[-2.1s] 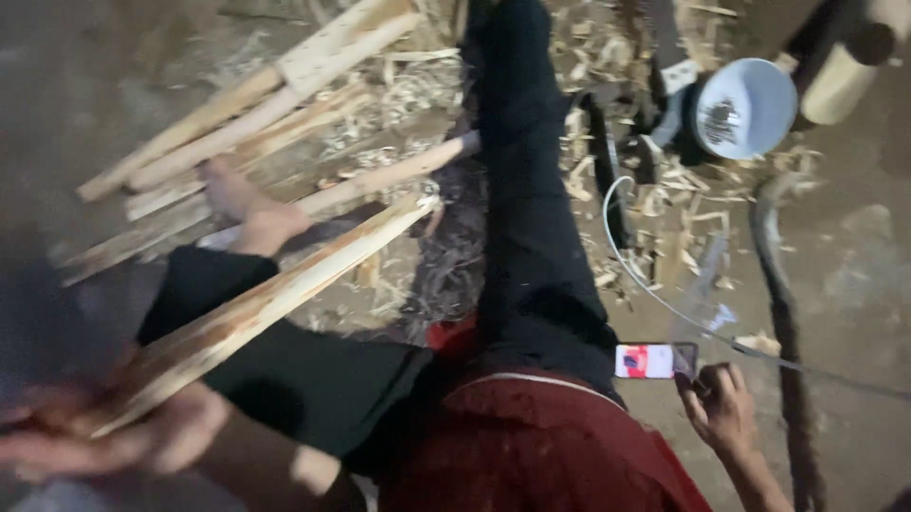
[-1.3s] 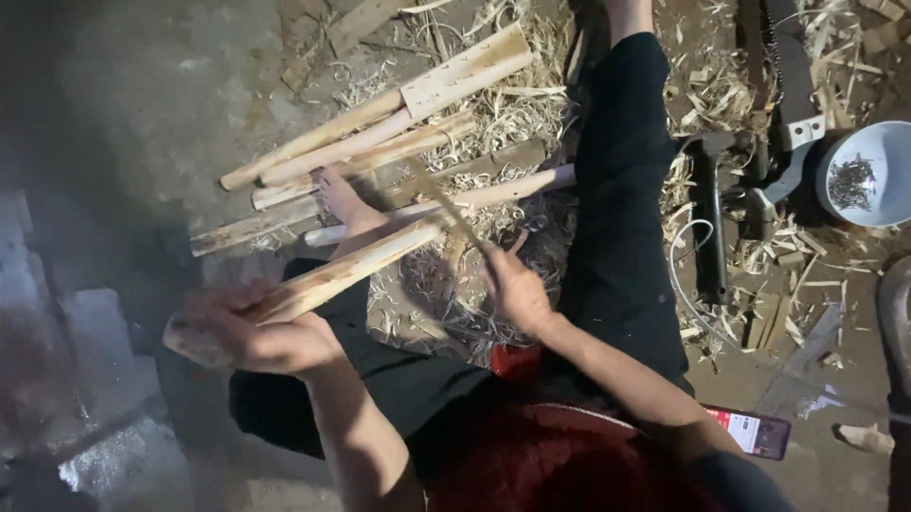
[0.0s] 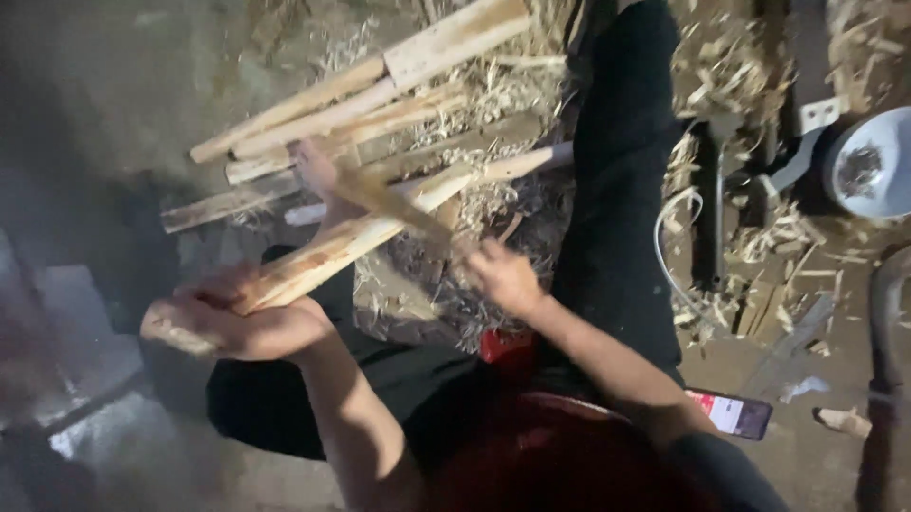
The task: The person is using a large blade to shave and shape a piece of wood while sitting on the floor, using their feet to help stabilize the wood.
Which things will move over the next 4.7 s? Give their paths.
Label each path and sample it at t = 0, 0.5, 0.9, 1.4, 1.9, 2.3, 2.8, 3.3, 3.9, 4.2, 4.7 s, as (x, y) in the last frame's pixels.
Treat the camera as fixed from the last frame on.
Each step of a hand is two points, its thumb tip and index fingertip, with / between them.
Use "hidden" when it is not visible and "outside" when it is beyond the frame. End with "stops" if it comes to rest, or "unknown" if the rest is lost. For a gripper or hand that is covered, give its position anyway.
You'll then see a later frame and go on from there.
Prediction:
tapered wooden stick with reddish patches: (322, 256) (325, 260) (316, 266) (295, 274) (314, 253) (312, 210) (317, 202) (303, 206) (309, 208) (318, 211) (329, 212)
large flat-bladed knife: (407, 215) (468, 195) (466, 201) (438, 214) (462, 188) (464, 201) (460, 198) (468, 180) (418, 208) (472, 173) (471, 177)
left hand: (167, 318)/(211, 313) (184, 300)/(227, 301) (172, 304)/(231, 308) (149, 309)/(188, 315) (147, 253)/(195, 267) (156, 171)/(192, 199) (155, 160)/(141, 200) (123, 164)/(169, 189) (141, 181)/(179, 196) (149, 189)/(196, 206) (154, 190)/(199, 208)
right hand: (475, 266)/(469, 236) (492, 246)/(490, 228) (485, 249)/(485, 234) (470, 267)/(476, 262) (483, 235)/(482, 225) (477, 247)/(481, 239) (482, 244)/(478, 222) (493, 243)/(495, 224) (478, 252)/(475, 221) (495, 219)/(496, 208) (491, 234)/(496, 226)

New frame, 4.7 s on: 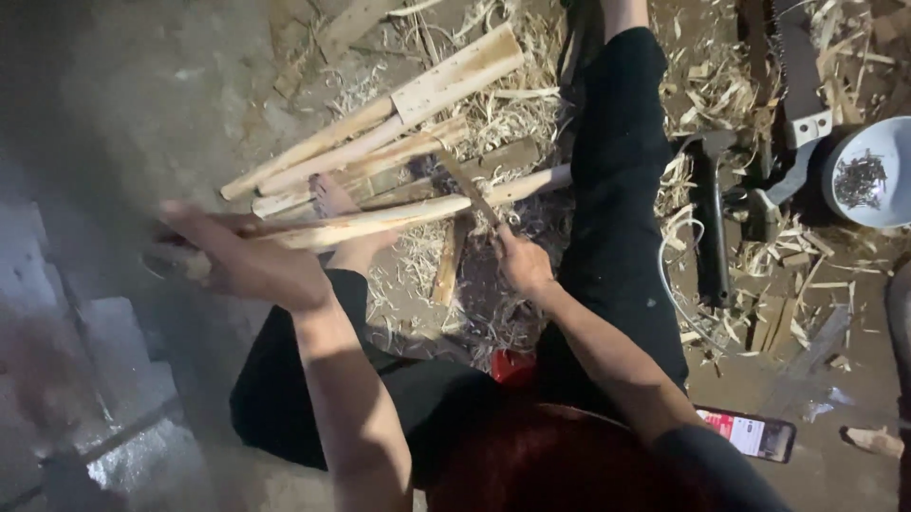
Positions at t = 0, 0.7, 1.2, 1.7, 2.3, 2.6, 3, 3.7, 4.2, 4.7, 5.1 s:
tapered wooden stick with reddish patches: (320, 233) (319, 231) (328, 229) (321, 226) (318, 229) (328, 225) (333, 226) (333, 236) (324, 231) (342, 251) (349, 255)
large flat-bladed knife: (471, 192) (457, 201) (459, 210) (435, 210) (467, 193) (479, 194) (437, 206) (455, 193) (439, 193) (462, 207) (462, 202)
left hand: (159, 220)/(202, 233) (163, 215)/(198, 230) (171, 214)/(201, 222) (168, 221)/(199, 225) (162, 214)/(194, 224) (166, 194)/(243, 206) (182, 203)/(228, 221) (186, 225)/(214, 233) (175, 228)/(204, 235) (210, 265)/(248, 296) (237, 264)/(267, 290)
right hand: (492, 246)/(497, 238) (487, 259)/(490, 232) (485, 256)/(485, 245) (481, 258)/(482, 249) (492, 252)/(494, 229) (497, 232)/(504, 225) (476, 258)/(484, 248) (483, 246)/(495, 242) (480, 244)/(491, 239) (480, 249)/(492, 248) (484, 250)/(497, 251)

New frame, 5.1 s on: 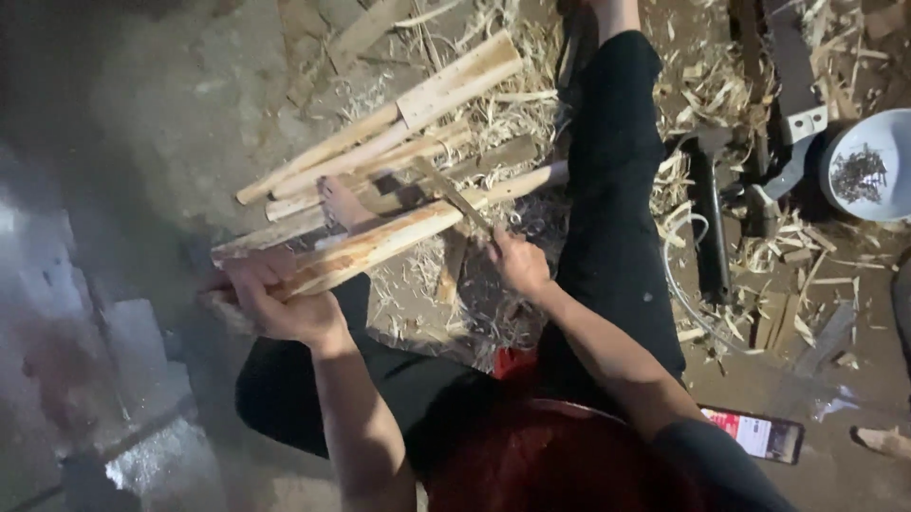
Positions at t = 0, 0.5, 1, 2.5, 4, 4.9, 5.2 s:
tapered wooden stick with reddish patches: (347, 256) (339, 253) (332, 248) (340, 265) (335, 255) stops
large flat-bladed knife: (461, 203) (448, 219) (421, 212) (466, 190) (409, 229) (467, 195) (474, 189)
left hand: (238, 266)/(267, 291) (231, 265)/(262, 280) (216, 268)/(257, 297) (239, 294)/(285, 312) (235, 279)/(234, 291) (210, 275)/(258, 305) (227, 279)/(268, 297)
right hand: (484, 251)/(497, 251) (479, 263)/(486, 258) (475, 255)/(486, 248) (486, 243)/(489, 237) (474, 259)/(477, 253) (486, 252)/(494, 242) (501, 244)/(508, 238)

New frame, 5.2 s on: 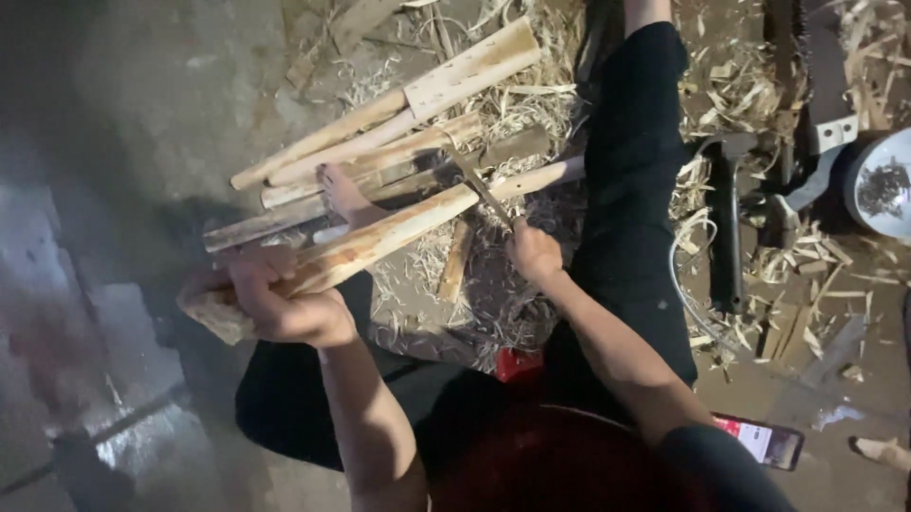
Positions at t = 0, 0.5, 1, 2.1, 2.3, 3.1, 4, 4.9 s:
tapered wooden stick with reddish patches: (347, 252) (347, 257) (350, 268) (351, 261) (347, 259) (341, 266) (338, 262) (318, 287)
large flat-bladed knife: (483, 189) (475, 198) (458, 215) (470, 213) (478, 198) (478, 200) (484, 186) (475, 182)
left hand: (240, 273)/(281, 293) (247, 275)/(236, 288) (241, 285)/(271, 316) (229, 287)/(253, 307) (224, 282)/(236, 307) (247, 287)/(274, 303) (216, 290)/(238, 322) (211, 320)/(250, 343)
right hand: (507, 245)/(515, 240) (497, 243)/(505, 236) (486, 264)/(489, 253) (482, 259)/(489, 244) (502, 248)/(505, 235) (496, 245)/(503, 239) (500, 239)/(510, 224) (505, 232)/(514, 230)

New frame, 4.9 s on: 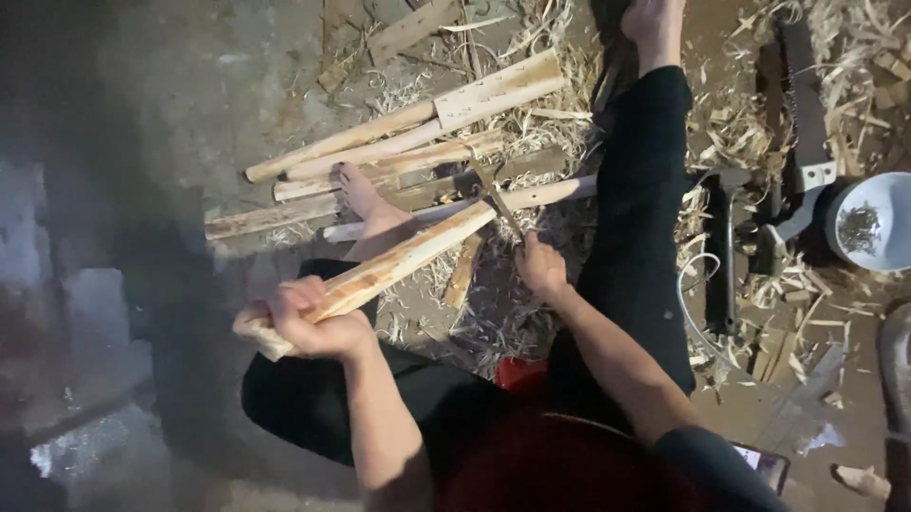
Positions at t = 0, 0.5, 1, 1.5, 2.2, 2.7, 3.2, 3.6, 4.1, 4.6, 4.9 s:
tapered wooden stick with reddish patches: (373, 276) (367, 273) (380, 263) (389, 265) (390, 268) (396, 273) (392, 274) (391, 270) (397, 270) stops
large flat-bladed knife: (497, 201) (498, 206) (468, 238) (426, 255) (422, 262) (471, 236) (443, 257) (427, 260) (482, 233) (442, 253) (465, 244)
left hand: (273, 296)/(304, 323) (255, 295)/(280, 322) (282, 298)/(305, 309) (313, 300)/(304, 309) (317, 307)/(303, 311) (317, 302)/(304, 310) (317, 300)/(304, 316) (321, 296)/(311, 313) (328, 295)/(310, 311) (323, 297)/(305, 312) (329, 295)/(311, 307)
right hand: (521, 251)/(529, 250) (517, 258)/(522, 250) (491, 288)/(497, 274) (482, 294)/(484, 282) (481, 297)/(486, 292) (508, 283)/(510, 269) (486, 298)/(489, 277) (492, 288)/(489, 281) (508, 275)/(512, 255) (492, 286)/(496, 277) (500, 289)/(503, 265)

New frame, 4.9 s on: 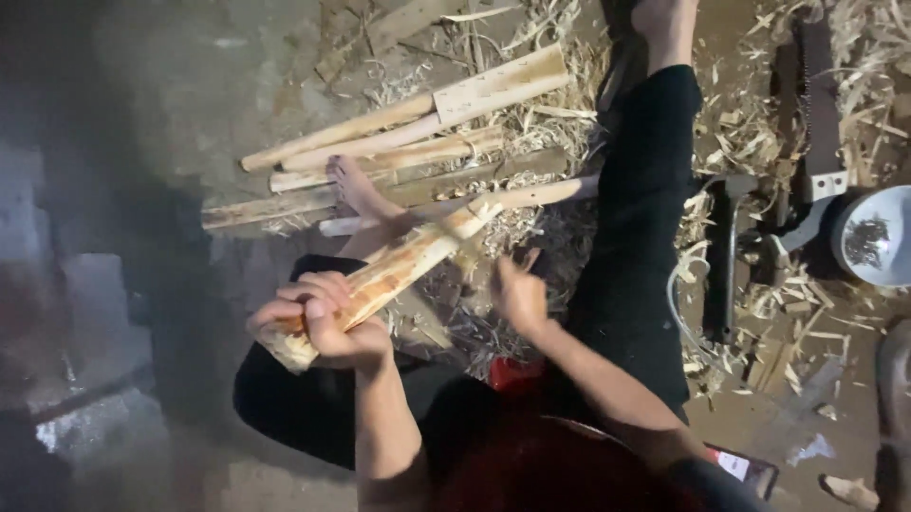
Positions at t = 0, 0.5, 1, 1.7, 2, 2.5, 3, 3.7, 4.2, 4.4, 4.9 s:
tapered wooden stick with reddish patches: (390, 276) (389, 279) (386, 276) (392, 274) (392, 274) (391, 272) (391, 269) (384, 271) (383, 264) (387, 267) (374, 263)
large flat-bladed knife: (461, 240) (479, 225) (449, 244) (439, 235) (475, 233) (458, 227) (493, 209) (459, 236) (455, 230) (452, 241) (456, 230)
left hand: (316, 301)/(296, 312) (328, 294)/(305, 311) (322, 296)/(304, 310) (313, 299)/(318, 308) (316, 297)/(304, 314) (313, 297)/(298, 314) (312, 298)/(292, 309) (314, 298)/(306, 303) (305, 291)/(290, 302) (311, 293)/(297, 303) (285, 290)/(270, 305)
right hand: (495, 287)/(499, 262) (506, 267)/(511, 252) (489, 278)/(495, 270) (490, 282)/(496, 273) (497, 281)/(502, 270) (500, 272)/(505, 260) (491, 258)/(507, 256) (475, 289)/(489, 295) (479, 288)/(481, 299) (484, 285)/(487, 286) (478, 287)/(483, 286)

